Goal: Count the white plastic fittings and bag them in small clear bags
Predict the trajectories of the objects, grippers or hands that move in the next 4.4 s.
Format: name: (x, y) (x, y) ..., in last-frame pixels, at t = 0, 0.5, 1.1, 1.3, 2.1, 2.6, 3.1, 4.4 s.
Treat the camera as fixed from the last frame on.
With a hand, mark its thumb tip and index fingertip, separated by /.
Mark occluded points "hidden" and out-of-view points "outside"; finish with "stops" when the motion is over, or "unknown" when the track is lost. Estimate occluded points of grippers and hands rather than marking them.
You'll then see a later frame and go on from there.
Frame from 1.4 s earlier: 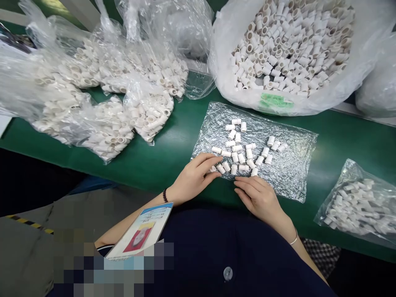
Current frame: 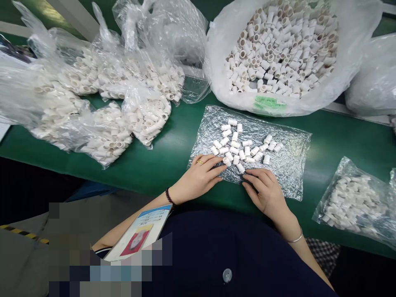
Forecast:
left hand: (220, 176)/(227, 168) (222, 175)/(226, 167) (222, 175)/(226, 154) (230, 171)/(232, 140) (234, 170)/(248, 127) (254, 215)/(265, 213) (252, 207)/(258, 207) (254, 207)/(257, 200)
right hand: (245, 183)/(240, 176) (241, 179)/(237, 167) (256, 167)/(281, 141) (260, 153)/(274, 131) (280, 139)/(267, 120) (284, 125)/(273, 106) (247, 73)/(243, 60) (240, 64)/(243, 60)

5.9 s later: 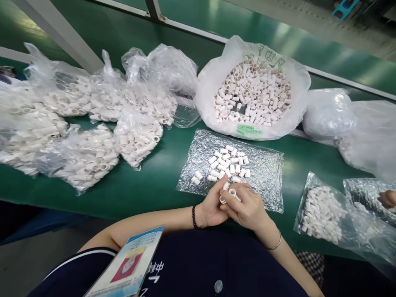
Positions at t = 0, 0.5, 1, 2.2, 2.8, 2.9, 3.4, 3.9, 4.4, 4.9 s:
handful of white plastic fittings: (229, 193) (235, 194) (269, 180) (266, 179) (266, 179) (266, 179) (267, 176) (258, 173) stops
left hand: (227, 174)/(251, 185) (227, 181)/(236, 189) (227, 179)/(244, 184) (230, 181)/(248, 188) (231, 182)/(248, 189) (231, 182)/(249, 189) (232, 184)/(251, 193) (231, 184)/(250, 192) (232, 191)/(249, 185) (223, 176)/(248, 184)
right hand: (222, 204)/(221, 192) (230, 197)/(223, 192) (279, 172)/(275, 162) (270, 178)/(274, 157) (290, 172)/(278, 158) (292, 173)/(279, 159) (294, 173)/(282, 160) (295, 177)/(281, 161) (290, 179)/(280, 164) (284, 180)/(277, 167)

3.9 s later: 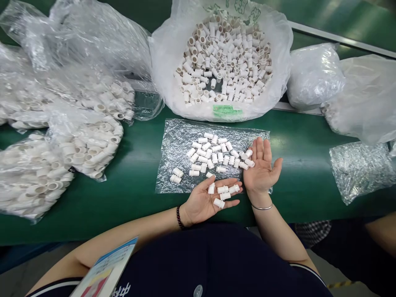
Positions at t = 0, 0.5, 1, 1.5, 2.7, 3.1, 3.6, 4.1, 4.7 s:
few white plastic fittings: (223, 193) (222, 191) (220, 188) (161, 143) (185, 148) hidden hidden hidden hidden
handful of white plastic fittings: hidden hidden hidden hidden hidden hidden (217, 70) (216, 72) (235, 51)
left hand: (216, 175)/(237, 180) (216, 185)/(234, 174) (205, 169)/(233, 174) (131, 130)/(168, 123) (170, 142)/(176, 137) (171, 142)/(177, 136) (174, 144)/(180, 140) (174, 144)/(180, 140) (168, 145)/(175, 140)
right hand: (283, 157)/(266, 141) (277, 160)/(266, 145) (271, 162)/(263, 149) (271, 161)/(263, 148) (227, 90)/(231, 67) (207, 71)/(214, 57) (211, 71)/(214, 67) (214, 75)/(213, 72) (224, 49)/(225, 52)

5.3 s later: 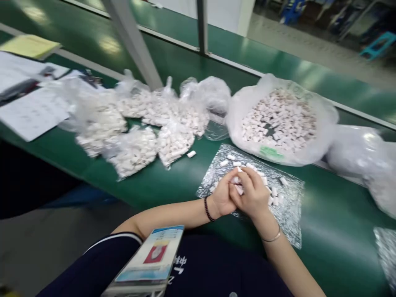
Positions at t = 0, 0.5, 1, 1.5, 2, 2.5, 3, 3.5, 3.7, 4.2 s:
handful of white plastic fittings: (238, 181) (225, 184) (200, 189) (234, 182) (235, 186) (235, 186) (235, 190) (239, 192) (241, 193) (250, 193)
white plastic fitting: (192, 153) (192, 153) (206, 159) hidden hidden hidden hidden hidden hidden hidden
left hand: (237, 170)/(246, 174) (223, 170)/(232, 169) (192, 176)/(204, 170) (226, 170)/(240, 164) (227, 171)/(241, 165) (219, 169)/(237, 163) (218, 173)/(235, 165) (230, 182)/(230, 165) (240, 189)/(240, 172) (232, 178)/(242, 169)
right hand: (232, 183)/(236, 174) (231, 193)/(227, 178) (208, 160)/(203, 162) (258, 185)/(249, 179) (267, 187)/(251, 174) (268, 189)/(251, 174) (266, 189)/(252, 177) (265, 193)/(251, 179) (267, 197)/(255, 182) (277, 204)/(268, 186)

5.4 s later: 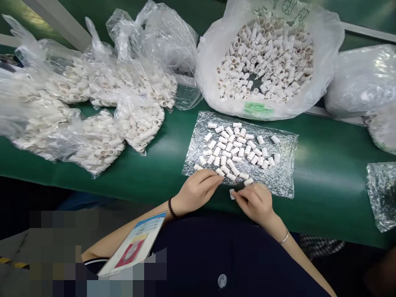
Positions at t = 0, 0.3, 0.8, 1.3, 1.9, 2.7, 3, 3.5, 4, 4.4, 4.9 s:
left hand: (218, 183)/(225, 180) (224, 194)/(229, 190) (221, 198)/(233, 188) (221, 199)/(232, 194) (224, 197)/(231, 194) stops
right hand: (234, 192)/(237, 195) (238, 191)/(232, 185) (238, 196)/(232, 186) (267, 185)/(264, 181) (275, 161)/(276, 154) (262, 167)/(263, 166) (263, 164)/(264, 167) (247, 167)/(255, 152) (249, 176)/(253, 163) (255, 166)/(257, 166) (255, 151)/(256, 152)

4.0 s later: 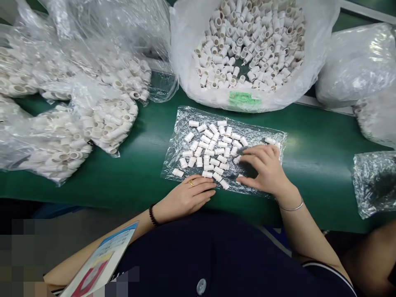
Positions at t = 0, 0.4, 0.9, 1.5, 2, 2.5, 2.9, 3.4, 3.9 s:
right hand: (236, 175)/(241, 160) (243, 163)/(245, 163) (243, 147)/(244, 148) (243, 148)/(242, 150) (229, 160)/(229, 160) (223, 174)/(219, 173) (226, 176)/(222, 172) (220, 186)/(216, 183) (228, 165)/(224, 163)

